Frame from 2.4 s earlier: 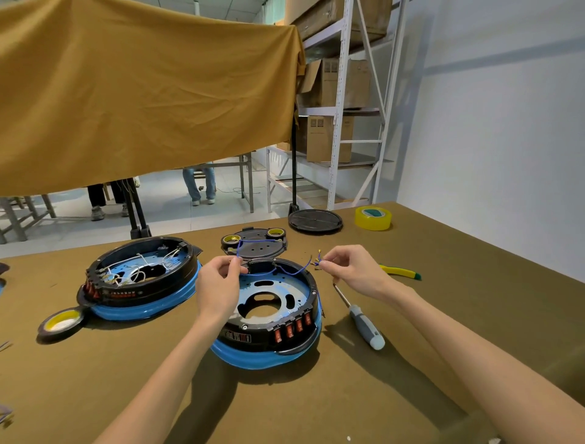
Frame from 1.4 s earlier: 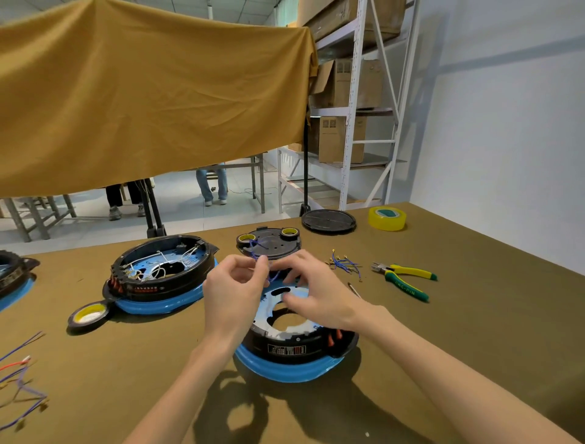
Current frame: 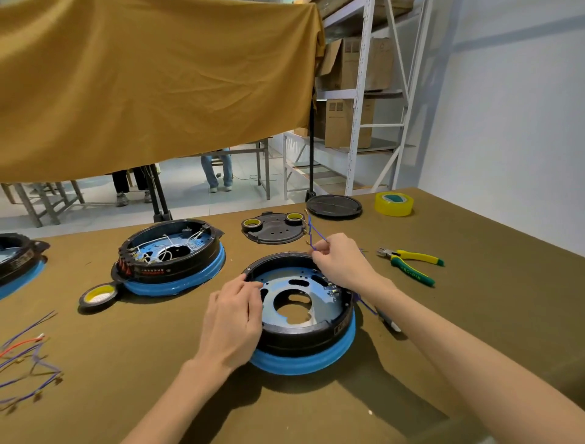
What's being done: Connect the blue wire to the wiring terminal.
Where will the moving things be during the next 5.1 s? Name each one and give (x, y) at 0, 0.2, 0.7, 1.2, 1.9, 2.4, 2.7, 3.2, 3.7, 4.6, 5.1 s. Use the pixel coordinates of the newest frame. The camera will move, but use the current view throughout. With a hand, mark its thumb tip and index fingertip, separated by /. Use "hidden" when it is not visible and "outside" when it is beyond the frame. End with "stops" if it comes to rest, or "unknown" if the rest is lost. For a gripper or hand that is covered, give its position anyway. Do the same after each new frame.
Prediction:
blue wire with brass terminals: (320, 242) (325, 253) (311, 260) (306, 260) (300, 261) (296, 265) (295, 266) (291, 267) (300, 262) (297, 257) (292, 267)
left hand: (257, 286)/(264, 284) (284, 284)/(274, 282) (277, 244)/(284, 263) (278, 256)/(284, 262) (287, 253)/(291, 262) (288, 255)/(295, 255) (291, 257)/(292, 263) (289, 238)/(292, 243) (289, 254)/(306, 246) (296, 250)/(304, 256) (291, 257)/(300, 261)
right hand: (317, 251)/(316, 261) (331, 257)/(323, 263) (326, 261)/(315, 261) (318, 257)/(310, 268) (304, 256)/(300, 264) (298, 256)/(297, 266) (296, 258)/(293, 261) (295, 253)/(288, 248) (299, 255)/(295, 255) (321, 243)/(315, 249) (314, 260)/(309, 263)

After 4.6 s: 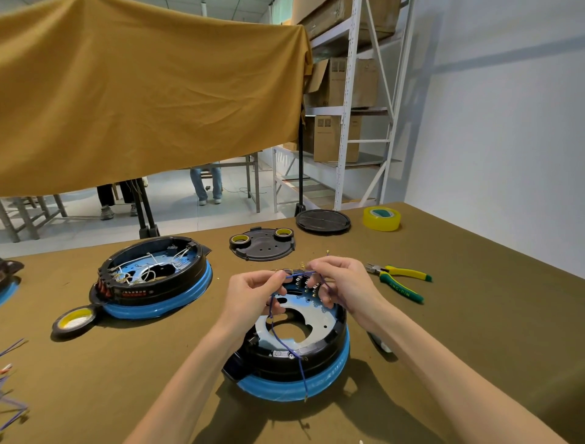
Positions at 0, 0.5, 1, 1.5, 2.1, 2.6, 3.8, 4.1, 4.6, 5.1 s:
blue wire with brass terminals: (285, 277) (279, 287) (279, 283) (282, 285) (269, 279) (273, 282) (285, 282) (275, 314) (284, 325) (277, 333)
round black and blue appliance base: (287, 336) (287, 336) (287, 336) (287, 336) (287, 336) (287, 336) (283, 335) (277, 367) (294, 356) (297, 356)
left hand: (284, 270)/(292, 276) (279, 278)/(288, 282) (275, 276)/(284, 274) (275, 275)/(284, 280) (304, 301)/(306, 300) (307, 307)/(304, 299) (263, 280)/(267, 268) (253, 298)/(255, 290) (256, 292)/(245, 303) (246, 296)/(262, 289)
right hand: (309, 263)/(303, 269) (302, 279)/(297, 283) (310, 267)/(298, 278) (305, 283)/(301, 286) (301, 277)/(299, 281) (305, 278)/(302, 287) (326, 280)/(324, 286) (302, 278)/(297, 288) (294, 292)/(295, 303) (290, 304)/(290, 315)

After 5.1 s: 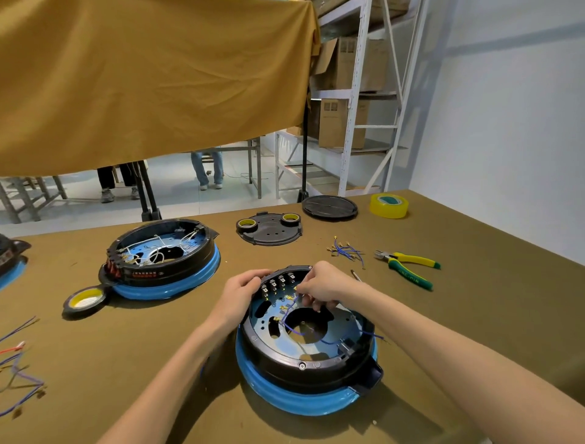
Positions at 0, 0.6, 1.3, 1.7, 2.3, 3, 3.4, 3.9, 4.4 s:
blue wire with brass terminals: (288, 316) (299, 315) (300, 326) stops
round black and blue appliance base: (307, 339) (317, 341) stops

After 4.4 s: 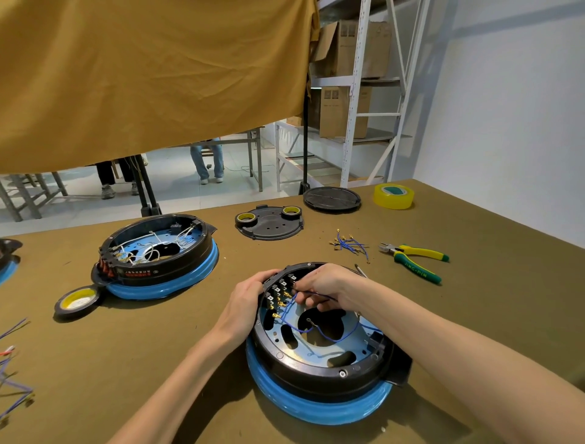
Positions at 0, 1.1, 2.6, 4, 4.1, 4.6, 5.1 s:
blue wire with brass terminals: (303, 330) (293, 324) (290, 323) (288, 314) stops
right hand: (297, 285)/(293, 295) (287, 289)/(289, 291) (290, 287)/(299, 298) (300, 286)/(301, 286) (290, 290)/(290, 290) (280, 301)/(283, 298) (282, 296)/(285, 295)

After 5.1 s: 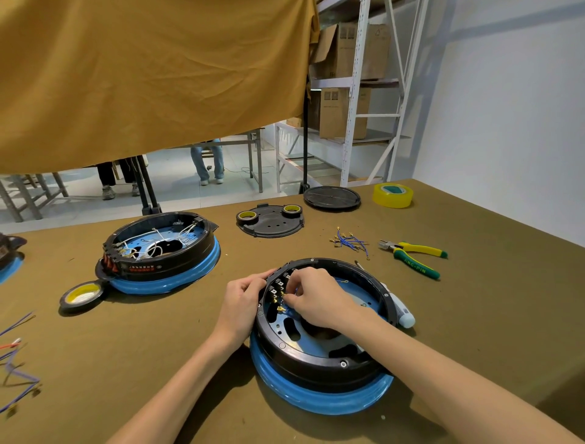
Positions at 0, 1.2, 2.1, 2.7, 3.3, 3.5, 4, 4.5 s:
blue wire with brass terminals: (285, 309) (286, 310) (288, 311) (299, 312) (302, 314) stops
left hand: (262, 279)/(279, 271) (259, 284)/(266, 273) (256, 284)/(265, 277) (258, 281)/(268, 267) (260, 278)/(271, 263) (260, 277)/(274, 264) stops
right hand: (284, 290)/(286, 290) (284, 290)/(288, 293) (281, 293)/(282, 298) (302, 278)/(296, 276) (307, 279)/(304, 284) (308, 283)/(304, 287) (302, 279)/(306, 285) (301, 278)/(302, 279)

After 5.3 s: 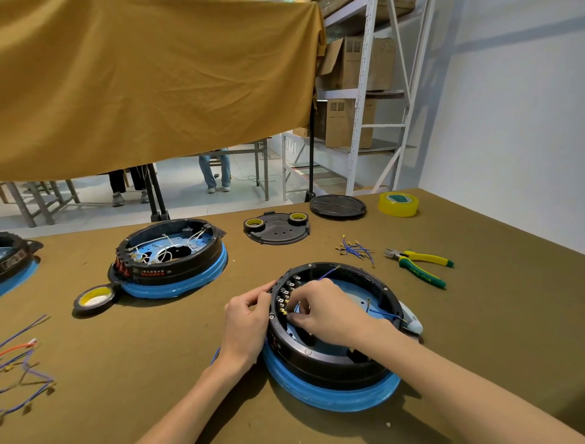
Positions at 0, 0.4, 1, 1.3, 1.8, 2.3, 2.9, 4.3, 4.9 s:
blue wire with brass terminals: (292, 316) (289, 315) (327, 274) (328, 274) (328, 273) (330, 272) (290, 309) (305, 318) (313, 316)
left hand: (265, 296)/(276, 281) (267, 292)/(273, 280) (269, 293)/(268, 275) (270, 293)/(270, 276) (268, 292)/(270, 276) (266, 295)/(264, 282) (265, 293)/(268, 280) (266, 287)/(276, 275) (275, 285)/(287, 267)
right hand: (287, 310)/(286, 310) (285, 308)/(282, 307) (283, 302)/(284, 303) (283, 304)/(283, 306) (281, 302)/(280, 303) (281, 302)/(281, 303) (283, 310)/(285, 303) (302, 299)/(301, 302) (310, 294)/(307, 289)

